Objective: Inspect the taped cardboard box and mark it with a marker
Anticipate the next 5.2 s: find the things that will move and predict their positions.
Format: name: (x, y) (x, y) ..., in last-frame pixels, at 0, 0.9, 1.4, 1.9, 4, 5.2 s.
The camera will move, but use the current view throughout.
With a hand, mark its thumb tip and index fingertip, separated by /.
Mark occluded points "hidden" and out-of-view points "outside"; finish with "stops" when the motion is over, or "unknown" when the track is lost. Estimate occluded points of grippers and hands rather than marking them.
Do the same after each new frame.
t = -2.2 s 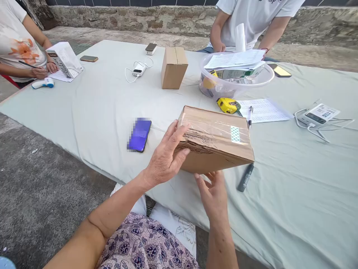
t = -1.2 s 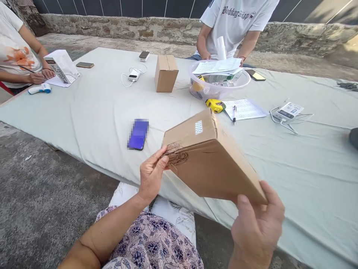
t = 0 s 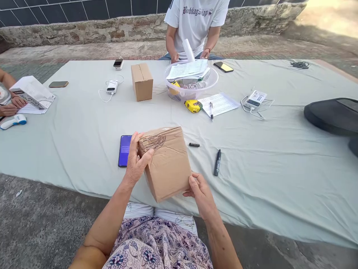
taped cardboard box with scribbles: (164, 162) (158, 143) (178, 150) (183, 160) (182, 155) (181, 155)
left hand: (152, 149)/(143, 134) (155, 153)/(137, 131) (130, 152)/(149, 151) (149, 158)/(146, 147) (149, 162)/(144, 160) (150, 164)/(143, 162)
right hand: (189, 175)/(184, 176) (185, 162)/(184, 157) (212, 164)/(209, 161) (220, 168)/(213, 156) (210, 172)/(209, 167) (202, 171)/(203, 168)

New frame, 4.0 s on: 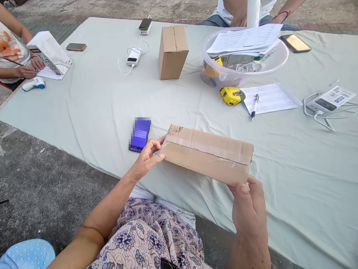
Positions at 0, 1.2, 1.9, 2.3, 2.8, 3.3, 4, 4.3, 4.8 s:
left hand: (165, 154)/(158, 151) (165, 157)/(157, 153) (163, 154)/(162, 149) (164, 153)/(163, 147) (147, 148)/(150, 151) (139, 148)/(143, 146) (139, 147)/(144, 142) (139, 146)/(144, 144) (155, 149)/(158, 146)
right hand: (238, 182)/(235, 173) (226, 178)/(226, 173) (228, 174)/(228, 171) (229, 171)/(230, 170) (225, 169)/(227, 167) (226, 171)/(226, 168) stops

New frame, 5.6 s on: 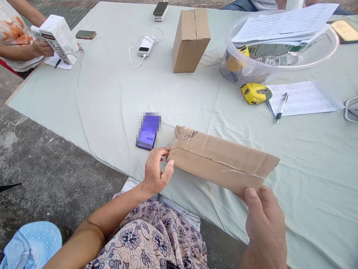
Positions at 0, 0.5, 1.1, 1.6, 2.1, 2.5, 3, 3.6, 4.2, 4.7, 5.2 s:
taped cardboard box with scribbles: (222, 160) (227, 158) (228, 171) (216, 165) (220, 179) (212, 159) (212, 166) (223, 174) (221, 162) (221, 159) (211, 157)
left hand: (171, 160)/(170, 154) (171, 164)/(170, 154) (171, 170)/(168, 156) (171, 171)/(167, 153) (165, 155)/(177, 153) (164, 161)/(169, 144) (155, 153)/(168, 148) (160, 155)/(168, 153) (167, 162)/(166, 150) (174, 162)/(168, 153) (182, 149)/(166, 132)
right hand: (246, 185)/(242, 178) (244, 194)/(255, 182) (258, 200)/(253, 175) (239, 202)/(241, 182) unknown

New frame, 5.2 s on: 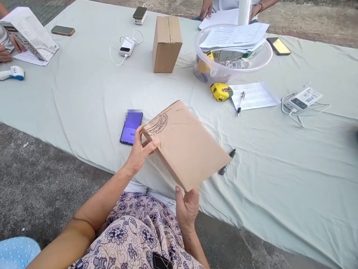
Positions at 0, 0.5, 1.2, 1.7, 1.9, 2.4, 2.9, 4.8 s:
taped cardboard box with scribbles: (186, 145) (184, 158) (212, 151) (205, 156) (204, 155) (196, 155) (196, 155) (203, 156)
left hand: (159, 139)/(148, 126) (154, 141)/(157, 127) (176, 175)/(184, 138) (182, 165)/(181, 140) (181, 159)/(181, 137) (184, 174)/(175, 128) (179, 179)/(169, 133) (177, 185)/(167, 135)
right hand: (178, 188)/(183, 180) (253, 184)/(247, 156) (197, 166)/(260, 147) (195, 164)/(239, 150) (196, 161)/(235, 150) (189, 153)/(210, 148) (194, 153)/(211, 146) unknown

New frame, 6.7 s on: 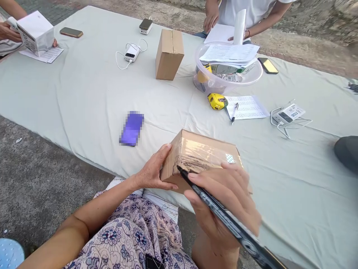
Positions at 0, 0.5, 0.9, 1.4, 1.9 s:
taped cardboard box with scribbles: (201, 161) (201, 153) (204, 157) (196, 148) (194, 138)
black marker: (230, 222) (231, 219) (231, 216) (241, 172) (227, 173)
left hand: (176, 192)/(170, 144) (177, 183)/(165, 138) (183, 187)/(174, 143) (172, 172)/(166, 130) (166, 155)/(166, 126)

